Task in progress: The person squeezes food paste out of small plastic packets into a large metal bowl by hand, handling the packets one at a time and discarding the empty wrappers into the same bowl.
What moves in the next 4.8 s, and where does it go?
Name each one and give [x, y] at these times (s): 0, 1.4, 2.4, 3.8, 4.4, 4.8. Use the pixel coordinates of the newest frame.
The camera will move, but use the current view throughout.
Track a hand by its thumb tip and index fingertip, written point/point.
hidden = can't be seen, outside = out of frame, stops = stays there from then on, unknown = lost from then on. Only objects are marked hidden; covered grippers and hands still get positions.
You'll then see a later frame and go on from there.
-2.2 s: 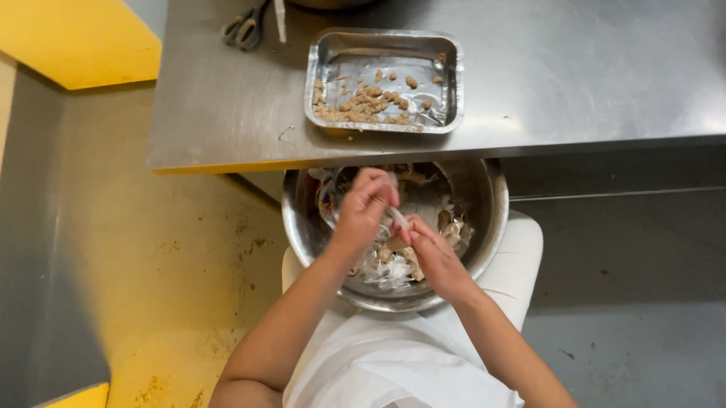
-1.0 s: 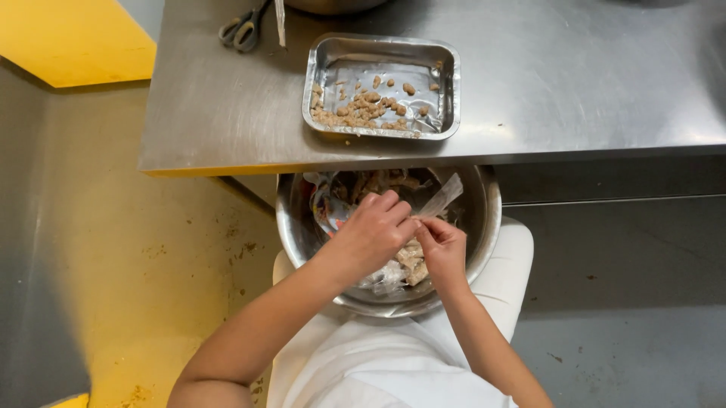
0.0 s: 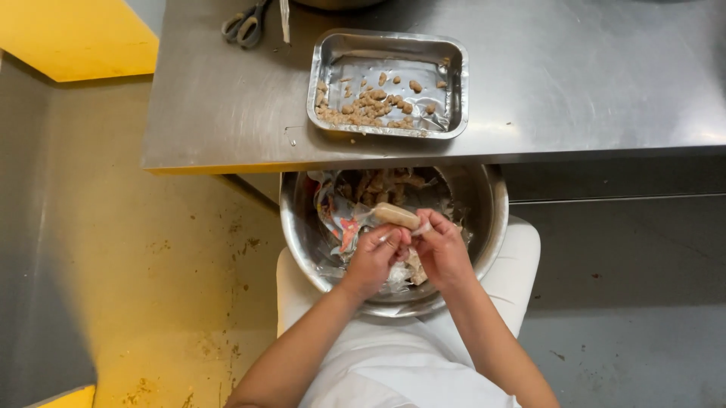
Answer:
clear plastic packet of paste: [399, 218] [398, 268] [385, 258] hidden hidden hidden
clear plastic packet of paste: hidden hidden hidden [399, 232] [406, 232] [416, 227]
left hand: [399, 229]/[409, 242] [390, 269]/[393, 265] [353, 213]/[362, 206] [311, 157]/[300, 128] [402, 226]/[405, 230] [412, 230]/[416, 232]
right hand: [420, 216]/[416, 220] [393, 270]/[391, 266] [385, 248]/[376, 252] [406, 239]/[401, 248] [409, 223]/[406, 217] [412, 218]/[407, 216]

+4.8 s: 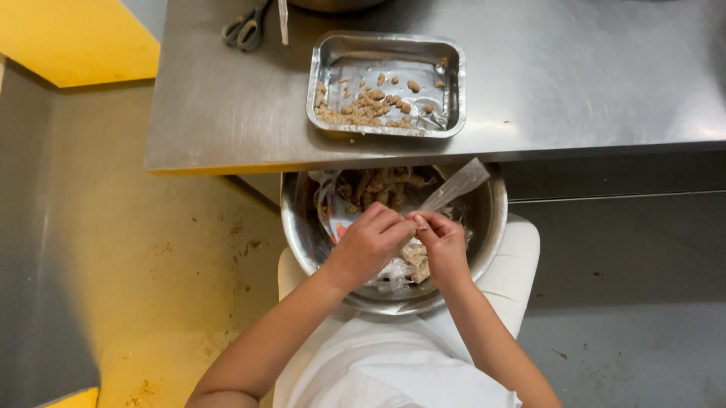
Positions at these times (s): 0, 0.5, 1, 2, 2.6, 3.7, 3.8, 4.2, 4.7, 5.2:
patterned white cloth: [336, 215] [336, 215] [336, 215] [336, 215] [336, 215] [352, 230] [349, 229] [350, 217] [327, 222] [327, 222]
clear plastic packet of paste: [415, 223] [404, 226] [393, 239] [397, 258] [394, 257] hidden hidden hidden hidden hidden
left hand: [411, 225]/[415, 227] [345, 174]/[345, 158] [389, 218]/[392, 230] [389, 258]/[391, 254] [375, 233]/[372, 216] [337, 224]/[341, 235] [336, 217]/[340, 222] [360, 220]/[367, 197] [392, 255]/[398, 241] [414, 220]/[422, 223]
right hand: [412, 215]/[407, 212] [404, 226]/[400, 231] [400, 227]/[401, 225] [394, 257]/[392, 254] [390, 238]/[385, 236] [358, 261]/[354, 267] [359, 255]/[356, 260] [402, 273]/[412, 256] [409, 276]/[410, 272] [412, 234]/[400, 224]

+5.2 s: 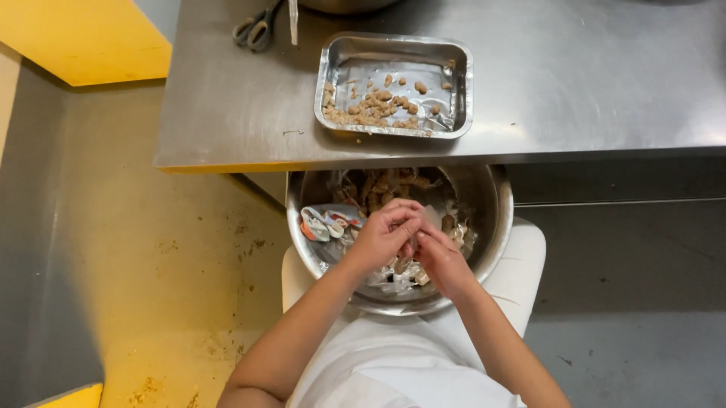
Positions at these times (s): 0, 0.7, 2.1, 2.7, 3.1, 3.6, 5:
patterned white cloth: [329, 223] [329, 223] [329, 223] [329, 223] [329, 223] [329, 223] [416, 232]
clear plastic packet of paste: [413, 238] [403, 236] [418, 229] [433, 232] [406, 252] [419, 260] hidden
left hand: [419, 219]/[426, 223] [325, 157]/[315, 141] [360, 166]/[361, 157] [442, 249]/[447, 257] [416, 231]/[418, 240] [407, 259]/[406, 255] [401, 237]/[403, 234]
right hand: [416, 234]/[405, 224] [410, 240]/[403, 249] [424, 229]/[410, 236] [426, 214]/[430, 218] [408, 249]/[409, 242] [418, 251]/[416, 242] [395, 243]/[392, 252]

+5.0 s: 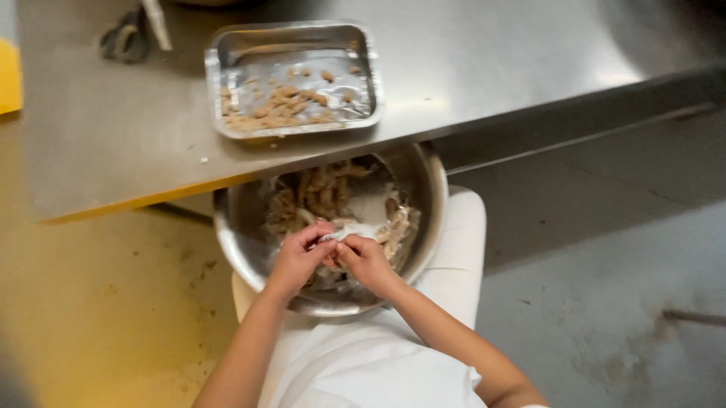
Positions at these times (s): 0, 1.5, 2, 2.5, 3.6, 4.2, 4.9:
patterned white cloth: [349, 233] [247, 222] stops
clear plastic packet of paste: hidden [357, 255] [361, 251] [326, 250] [354, 233] [345, 243] [343, 239]
left hand: [337, 241]/[338, 237] [355, 225]/[364, 224] [361, 235]/[372, 238] [298, 210]/[308, 225] [347, 226]/[352, 233] [346, 233]/[348, 235] [339, 241]/[338, 241]
right hand: [336, 245]/[335, 255] [363, 261]/[358, 248] [360, 258]/[359, 255] [339, 255]/[335, 274] [352, 218]/[350, 219] [346, 239]/[349, 242] [346, 237]/[343, 233]

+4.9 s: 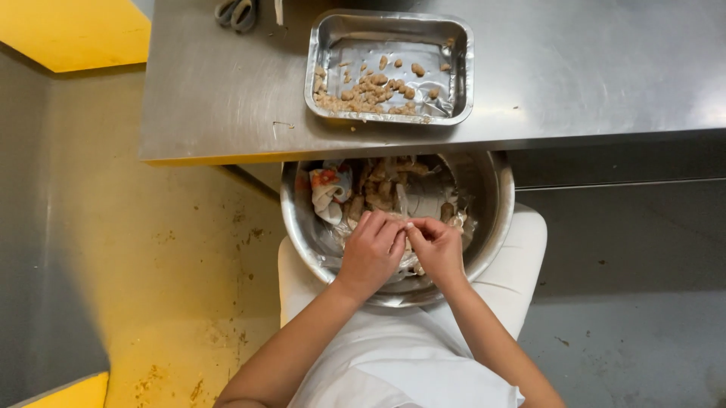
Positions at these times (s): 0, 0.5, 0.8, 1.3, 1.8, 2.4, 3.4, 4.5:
patterned white cloth: [329, 190] [329, 190] [329, 190] [390, 219] [351, 224] stops
clear plastic packet of paste: [405, 229] [399, 253] [399, 240] hidden hidden hidden hidden hidden
clear plastic packet of paste: hidden hidden hidden hidden hidden [446, 237] [424, 241] [402, 234]
left hand: [403, 230]/[403, 229] [394, 248]/[395, 241] [395, 233]/[397, 230] [380, 221]/[386, 227] [407, 245]/[404, 209] [411, 267]/[415, 263] [431, 214]/[431, 232] [389, 224]/[391, 218]
right hand: [407, 228]/[404, 224] [394, 249]/[392, 246] [394, 238]/[389, 237] [384, 232]/[378, 233] [415, 204]/[408, 193] [450, 228]/[451, 231] [426, 242]/[418, 251] [413, 218]/[412, 215]

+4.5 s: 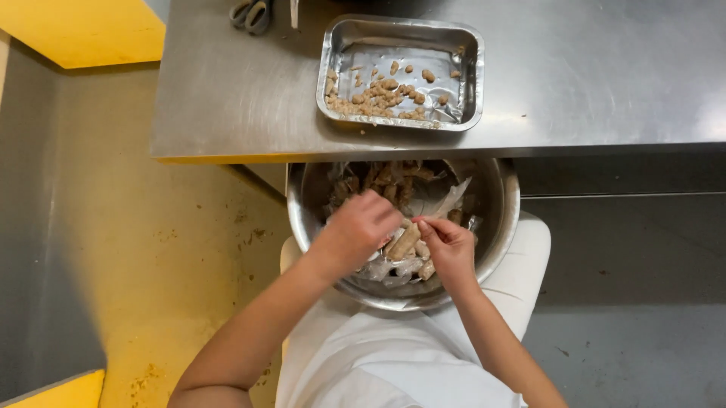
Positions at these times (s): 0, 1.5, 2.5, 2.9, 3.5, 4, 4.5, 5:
patterned white cloth: [360, 226] [360, 226] [360, 226] [360, 226] [407, 228] [359, 222] [362, 215] [362, 215]
clear plastic packet of paste: [407, 238] [406, 242] [415, 265] [410, 260] hidden hidden hidden hidden
clear plastic packet of paste: hidden hidden hidden hidden hidden hidden [454, 217] [456, 235]
left hand: [395, 227]/[397, 222] [402, 216]/[408, 222] [400, 258]/[402, 252] [398, 231]/[399, 224] [383, 226]/[391, 237] [399, 218]/[403, 210] [439, 250]/[440, 232] [459, 224]/[465, 232]
right hand: [418, 222]/[418, 219] [415, 232]/[416, 227] [403, 261]/[403, 258] [409, 243]/[398, 241] [396, 254]/[394, 261] [436, 237]/[433, 214] [456, 219]/[449, 211] [439, 235]/[428, 236]

